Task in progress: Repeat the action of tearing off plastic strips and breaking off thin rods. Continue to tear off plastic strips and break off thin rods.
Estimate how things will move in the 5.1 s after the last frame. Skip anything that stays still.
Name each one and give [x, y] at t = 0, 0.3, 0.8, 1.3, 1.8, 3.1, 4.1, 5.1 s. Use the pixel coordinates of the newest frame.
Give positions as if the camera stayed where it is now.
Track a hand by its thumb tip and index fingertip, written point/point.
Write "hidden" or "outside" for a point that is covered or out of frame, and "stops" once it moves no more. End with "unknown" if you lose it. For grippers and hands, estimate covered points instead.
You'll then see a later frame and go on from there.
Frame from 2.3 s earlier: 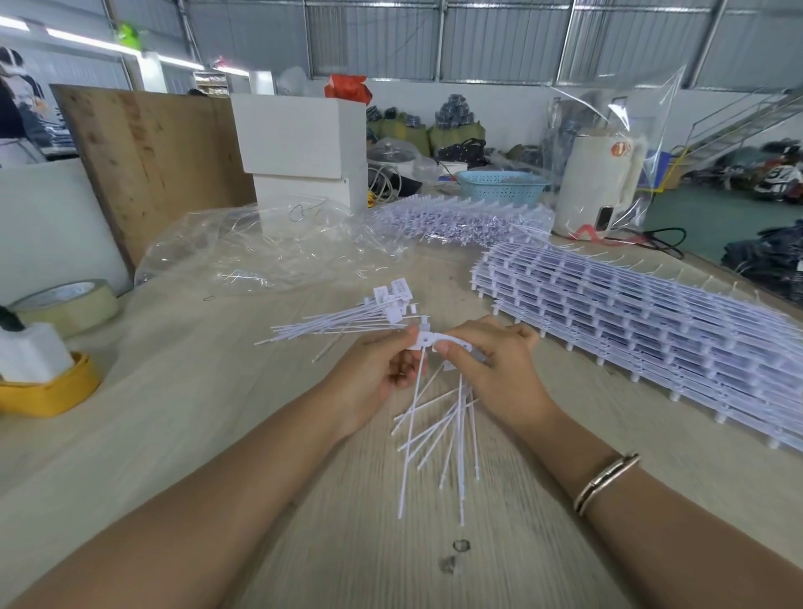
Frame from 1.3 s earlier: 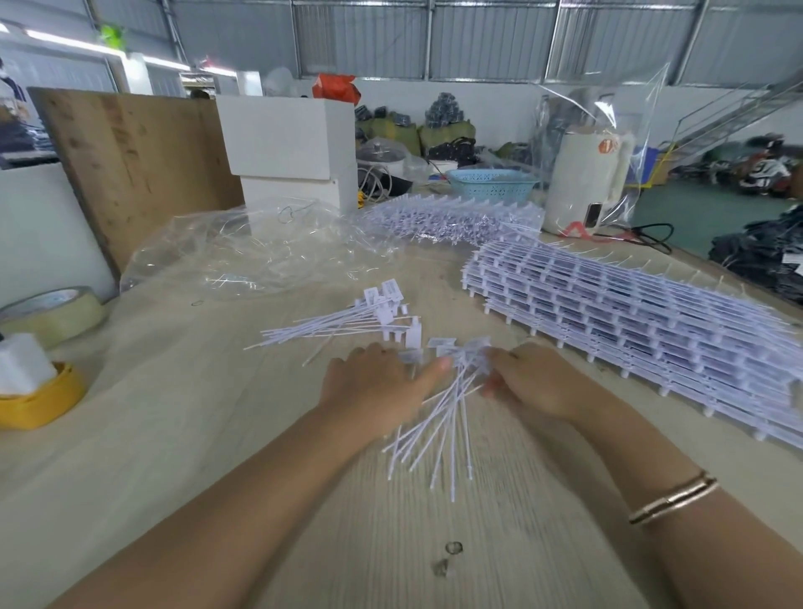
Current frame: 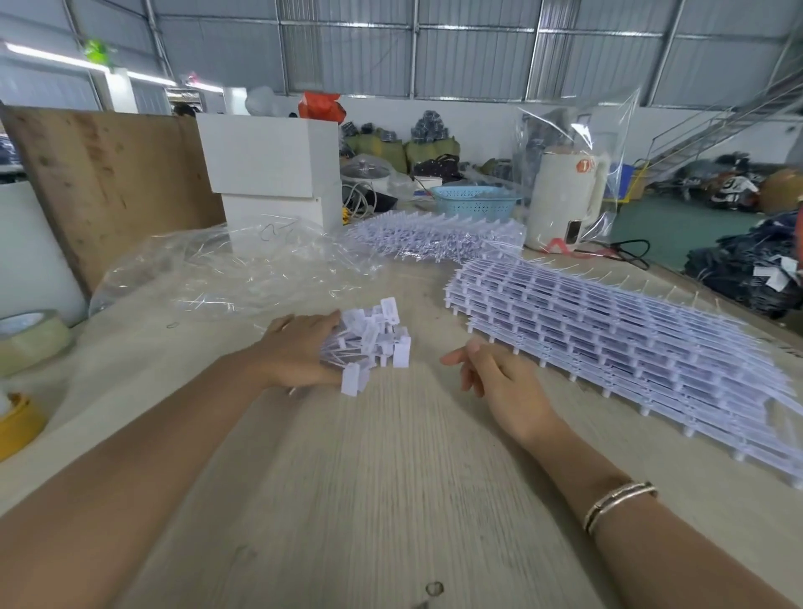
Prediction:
pile of white plastic seal ties: [351, 339] [347, 340] [328, 342] stops
strip of white plastic seal ties: hidden hidden hidden [611, 390] [608, 383] [274, 415] [290, 389] [267, 408]
single white seal tie: hidden hidden hidden hidden hidden hidden [419, 381] [412, 456]
left hand: [356, 372]/[344, 315] [367, 358]/[334, 312] [431, 370]/[431, 363] [525, 357]/[537, 358] [526, 361]/[543, 352] [406, 396]/[402, 378] [393, 354]/[410, 376] [417, 404]/[411, 367]
right hand: [472, 338]/[441, 362] [466, 343]/[438, 366] [492, 359]/[484, 351] [548, 358]/[559, 358] [526, 359]/[532, 356] [432, 368]/[434, 389] [441, 342]/[418, 349] [392, 387]/[394, 410]

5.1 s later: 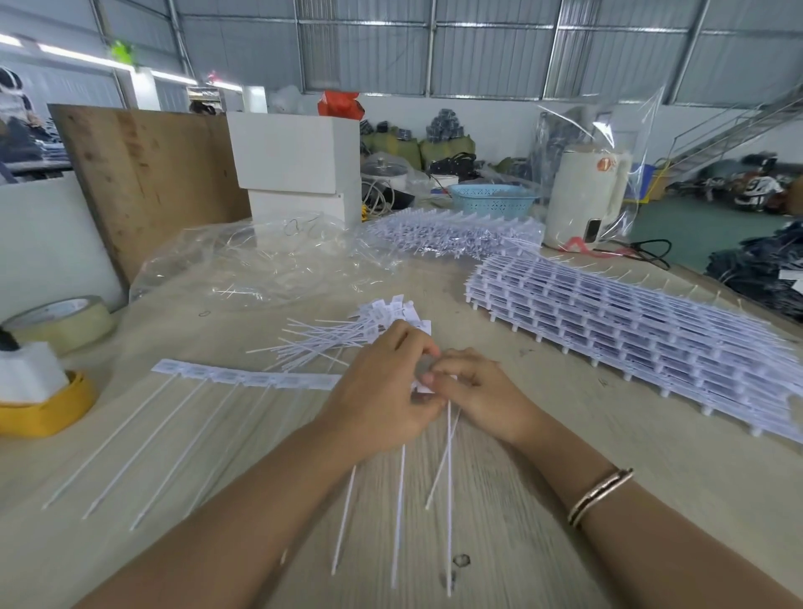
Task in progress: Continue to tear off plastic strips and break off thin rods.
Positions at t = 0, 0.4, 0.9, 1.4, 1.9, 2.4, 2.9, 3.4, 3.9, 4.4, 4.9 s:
strip of white plastic seal ties: [301, 389] [310, 392] [304, 398] [287, 402] [304, 398] [319, 394] [330, 402] [340, 402] [302, 398] [336, 385] [340, 394]
single white seal tie: hidden hidden hidden [478, 399] [462, 438] [462, 438] [462, 438] [462, 438] [462, 438] [462, 438] hidden
left hand: [442, 390]/[436, 355] [414, 354]/[392, 391] [405, 334]/[409, 372] [382, 310]/[382, 355] [414, 367]/[421, 352] [406, 349]/[391, 379] [402, 327]/[405, 364] [403, 318]/[433, 345] [382, 354]/[400, 360] [405, 350]/[405, 371] [400, 341]/[408, 367]
right hand: [418, 374]/[421, 394] [415, 388]/[420, 394] [420, 356]/[408, 361] [478, 329]/[463, 339] [428, 356]/[420, 364] [416, 376]/[418, 375] [429, 343]/[415, 349] [448, 336]/[435, 341] [463, 348]/[463, 335] [430, 354]/[427, 368] [415, 355]/[410, 355]

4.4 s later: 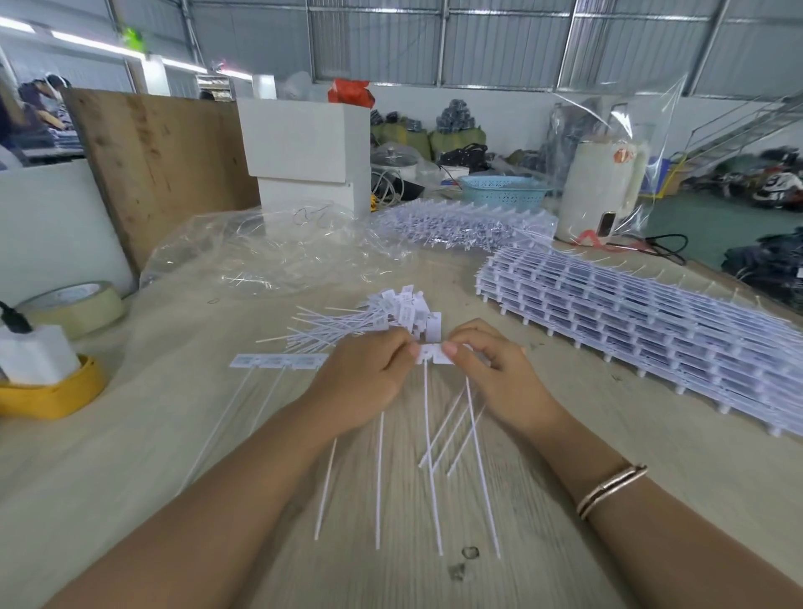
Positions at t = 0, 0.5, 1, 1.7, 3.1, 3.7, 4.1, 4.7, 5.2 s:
strip of white plastic seal ties: [345, 374] [348, 383] [373, 383] [348, 381] [356, 380] [365, 376] [370, 374] [385, 381] [369, 375]
left hand: [415, 341]/[414, 361] [410, 331]/[418, 357] [419, 323]/[436, 347] [419, 347]/[431, 333] [383, 301]/[390, 344] [422, 340]/[431, 326] [423, 344]/[414, 367] [410, 331]/[427, 341] [382, 312]/[400, 319]
right hand: [440, 345]/[437, 359] [425, 346]/[421, 345] [439, 338]/[431, 337] [438, 334]/[428, 342] [443, 334]/[433, 338] [426, 347]/[428, 365] [417, 360]/[419, 374] [423, 343]/[414, 352] [447, 336]/[444, 350]

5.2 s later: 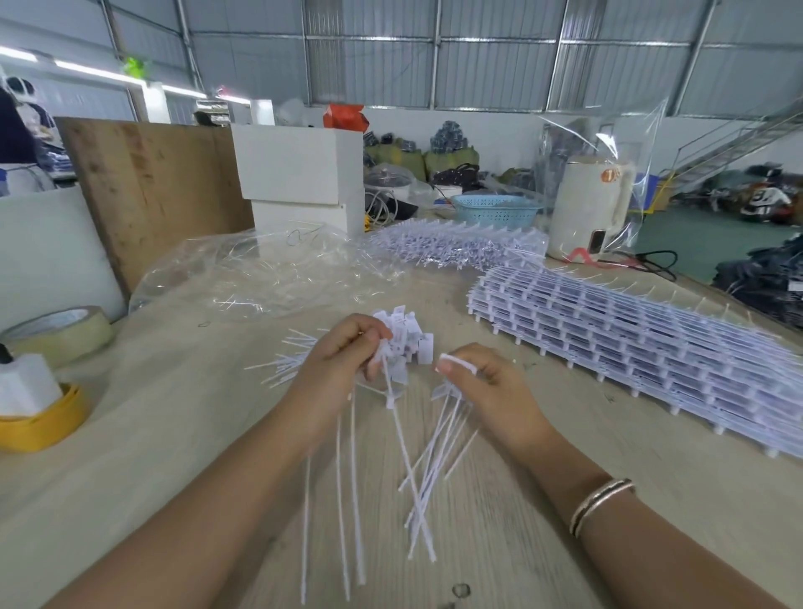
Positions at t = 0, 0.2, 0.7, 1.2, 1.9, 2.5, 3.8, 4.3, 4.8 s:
strip of white plastic seal ties: [358, 402] [351, 408] [376, 401] [391, 399] [373, 399] [387, 412] [395, 396] [405, 390] [416, 383]
left hand: [371, 337]/[389, 344] [386, 373]/[413, 369] [405, 360]/[407, 365] [407, 359]/[397, 399] [389, 329]/[387, 394] [381, 374]/[400, 374] [384, 344]/[380, 375] [408, 369]/[428, 335] [403, 368]/[418, 344]
right hand: [437, 360]/[434, 375] [428, 378]/[428, 379] [426, 365]/[424, 393] [412, 376]/[409, 388] [443, 345]/[424, 349] [439, 373]/[438, 370] [424, 357]/[422, 368] [467, 344]/[468, 341] [436, 366]/[442, 361]

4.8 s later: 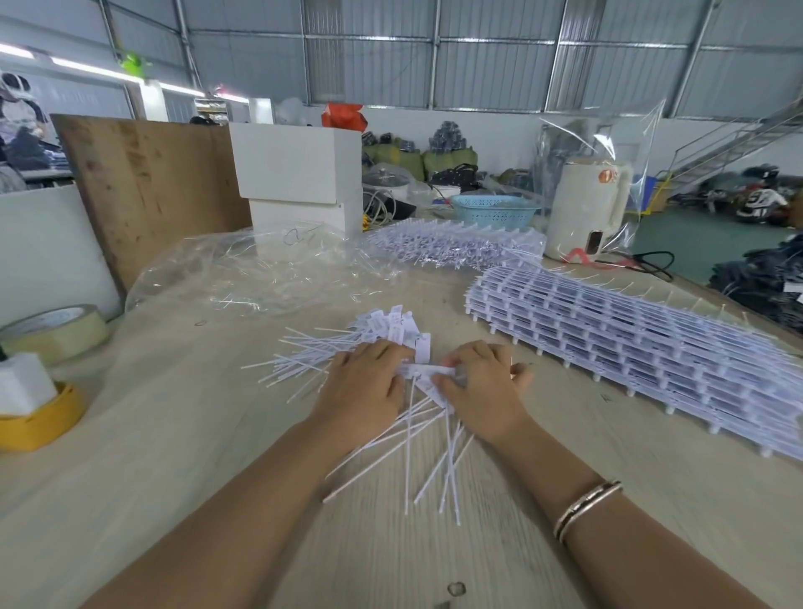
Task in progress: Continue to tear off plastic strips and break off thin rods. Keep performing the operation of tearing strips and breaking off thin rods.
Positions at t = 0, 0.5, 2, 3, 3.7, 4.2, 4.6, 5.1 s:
pile of white plastic seal ties: [339, 344] [339, 344] [339, 344] [369, 345] [363, 355] [354, 351] [350, 354] [304, 349]
small bunch of white seal ties: [420, 427] [420, 427] [418, 400] [369, 366] hidden hidden hidden hidden
left hand: [401, 368]/[416, 343] [409, 345]/[403, 369] [405, 404]/[402, 388] [363, 367]/[356, 318] [370, 390]/[355, 320] [384, 390]/[359, 325] [363, 386]/[354, 315] [314, 380]/[306, 302]
right hand: [434, 366]/[440, 360] [418, 354]/[422, 367] [511, 335]/[480, 373] [429, 382]/[439, 367] [390, 378]/[406, 340] [386, 314]/[383, 329] [376, 312]/[377, 320] [459, 340]/[459, 329]

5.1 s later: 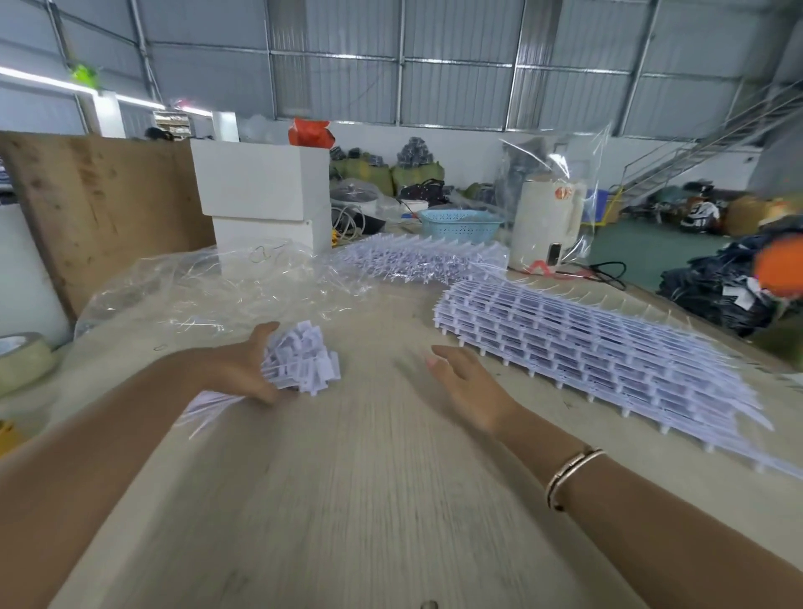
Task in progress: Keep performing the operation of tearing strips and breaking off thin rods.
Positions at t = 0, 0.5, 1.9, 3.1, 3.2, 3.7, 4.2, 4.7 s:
pile of white plastic seal ties: [274, 370] [256, 376] stops
strip of white plastic seal ties: hidden hidden [492, 433] [358, 388] [324, 378] [304, 424] [277, 441] [267, 448]
left hand: [284, 402]/[275, 322] [417, 385]/[433, 352] [449, 319]/[469, 326] [380, 297]/[386, 308] [378, 318]/[373, 327] [375, 377]/[353, 398] [402, 387]/[374, 416] [397, 373]/[398, 415]
right hand: [429, 355]/[429, 344] [516, 323]/[511, 304] [514, 304]/[508, 306] [475, 343]/[478, 308] [499, 329]/[486, 308] [416, 385]/[440, 417] [414, 418]/[425, 427] [410, 391]/[405, 402]

